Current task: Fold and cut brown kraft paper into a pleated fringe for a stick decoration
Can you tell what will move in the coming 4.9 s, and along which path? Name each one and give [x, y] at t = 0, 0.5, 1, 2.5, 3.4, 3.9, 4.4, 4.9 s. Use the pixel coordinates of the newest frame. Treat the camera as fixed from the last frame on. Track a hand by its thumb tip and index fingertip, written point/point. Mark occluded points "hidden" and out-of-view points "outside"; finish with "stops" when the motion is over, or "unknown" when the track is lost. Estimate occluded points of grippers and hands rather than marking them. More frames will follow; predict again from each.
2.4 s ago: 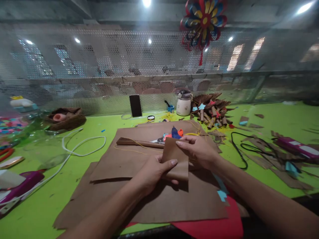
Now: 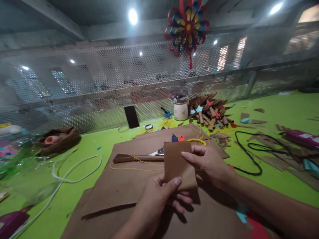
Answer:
brown kraft paper strip: [179, 165] [180, 163] [180, 165] [172, 159] [168, 151] [170, 154] [169, 153] [171, 151]
left hand: [183, 177]/[186, 186] [186, 181]/[189, 182] [174, 167]/[189, 187] [167, 162]/[162, 168] [170, 165]/[172, 167] [169, 168]/[165, 178] [170, 169]/[165, 176] [173, 171]/[164, 171]
right hand: [183, 154]/[183, 157] [185, 151]/[186, 157] [184, 152]/[186, 157] [175, 169]/[176, 169] [180, 161]/[182, 172] [180, 164]/[187, 174] [180, 164]/[181, 149] [176, 169]/[175, 168]

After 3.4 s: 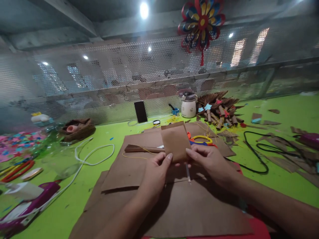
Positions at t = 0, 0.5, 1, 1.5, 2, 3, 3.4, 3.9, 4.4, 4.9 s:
brown kraft paper strip: [176, 143] [178, 145] [177, 145] [179, 143] [178, 147] [174, 145] [175, 144] [177, 142] [177, 140] [171, 136]
left hand: [177, 154]/[178, 157] [176, 157]/[172, 166] [177, 158]/[172, 164] [179, 160]/[171, 160] [183, 162]/[175, 153] [181, 161]/[175, 155] [184, 162]/[185, 167] [182, 161]/[180, 170] [185, 163]/[186, 173] [181, 158]/[181, 169]
right hand: [186, 151]/[188, 162] [186, 154]/[193, 164] [187, 154]/[188, 142] [183, 158]/[181, 158] [181, 161]/[181, 160] [181, 160]/[187, 172] [183, 160]/[187, 172] [184, 159]/[188, 165] [183, 163]/[185, 164] [187, 150]/[191, 155]

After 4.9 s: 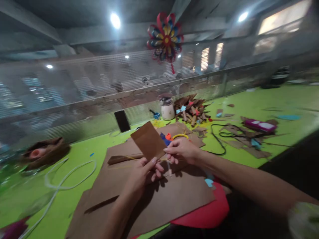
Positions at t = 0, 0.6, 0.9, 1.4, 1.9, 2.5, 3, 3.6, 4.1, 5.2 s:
brown kraft paper strip: [149, 141] [152, 151] [140, 142] [141, 143] [144, 151] [145, 150] [144, 153] [138, 151] [142, 152] [148, 154]
blue hot glue gun: [165, 139] [165, 139] [165, 139] [165, 139] [166, 145] [175, 124] [173, 130] [172, 133] stops
large scissors with red and yellow handles: [176, 137] [176, 137] [176, 137] [176, 137] [176, 137] [176, 137] [176, 137] [170, 146] [176, 142] [202, 159]
left hand: [159, 159]/[161, 168] [150, 152]/[149, 152] [138, 150]/[134, 148] [137, 150]/[133, 145] [139, 154]/[135, 154] [137, 154]/[134, 155] [137, 154]/[134, 155] [132, 154]/[128, 154] [135, 155]/[132, 155] [142, 155]/[137, 155]
right hand: [162, 151]/[167, 155] [154, 175]/[160, 181] [143, 160]/[149, 166] [139, 164]/[143, 173] [175, 144]/[175, 144] [183, 124]/[181, 123] [182, 126]/[180, 125] [179, 151]/[179, 151] [182, 138]/[187, 138] [214, 160]/[205, 152]

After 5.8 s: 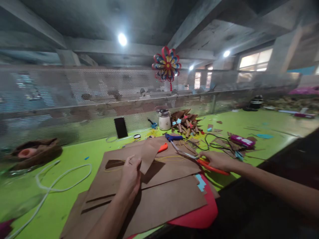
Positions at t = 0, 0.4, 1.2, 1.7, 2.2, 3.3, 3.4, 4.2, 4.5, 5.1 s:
brown kraft paper strip: [149, 154] [148, 150] [152, 154] [153, 154] [153, 155] [157, 159] [157, 159] [155, 156] [151, 151] [164, 161]
large scissors with red and yellow handles: [198, 159] [196, 162] [186, 163] [185, 163] [186, 164] [186, 165] [186, 165] [194, 154] [175, 155] [173, 143]
left hand: [145, 158]/[138, 155] [143, 153]/[138, 152] [147, 155]/[143, 152] [147, 155]/[143, 153] [148, 156]/[144, 153] [153, 158]/[149, 155] [153, 158]/[149, 156] [149, 157]/[149, 156] [145, 154]/[144, 151] [152, 161]/[152, 158]
right hand: [206, 165]/[200, 160] [193, 168]/[189, 159] [181, 168]/[178, 162] [181, 169]/[180, 164] [181, 169]/[180, 166] [180, 168]/[181, 167] [180, 168]/[180, 167] [187, 161]/[190, 154] [166, 161]/[169, 155] [169, 154]/[164, 144]

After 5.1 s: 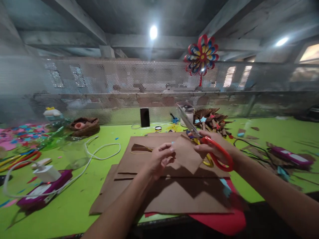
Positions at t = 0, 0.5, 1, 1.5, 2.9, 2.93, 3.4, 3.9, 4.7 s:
brown kraft paper strip: [187, 153] [163, 134] [165, 135] [173, 139] [175, 141] [176, 141] [178, 144] [186, 152] [185, 155]
large scissors with red and yellow handles: [200, 137] [210, 153] [205, 174] [198, 166] [197, 161] [198, 160] [218, 151] [220, 152] [230, 153]
left hand: [177, 151]/[176, 149] [161, 138]/[157, 140] [162, 140]/[159, 140] [171, 143]/[169, 140] [175, 146]/[171, 138] [175, 146]/[172, 139] [175, 147]/[175, 144] [181, 153]/[179, 152] [176, 147]/[181, 152]
right hand: [195, 148]/[189, 137] [207, 154]/[197, 158] [209, 178]/[199, 187] [200, 167]/[186, 170] [200, 160]/[188, 169] [201, 159]/[189, 168] [210, 158]/[213, 157] [220, 154]/[219, 150] [189, 147]/[189, 155]

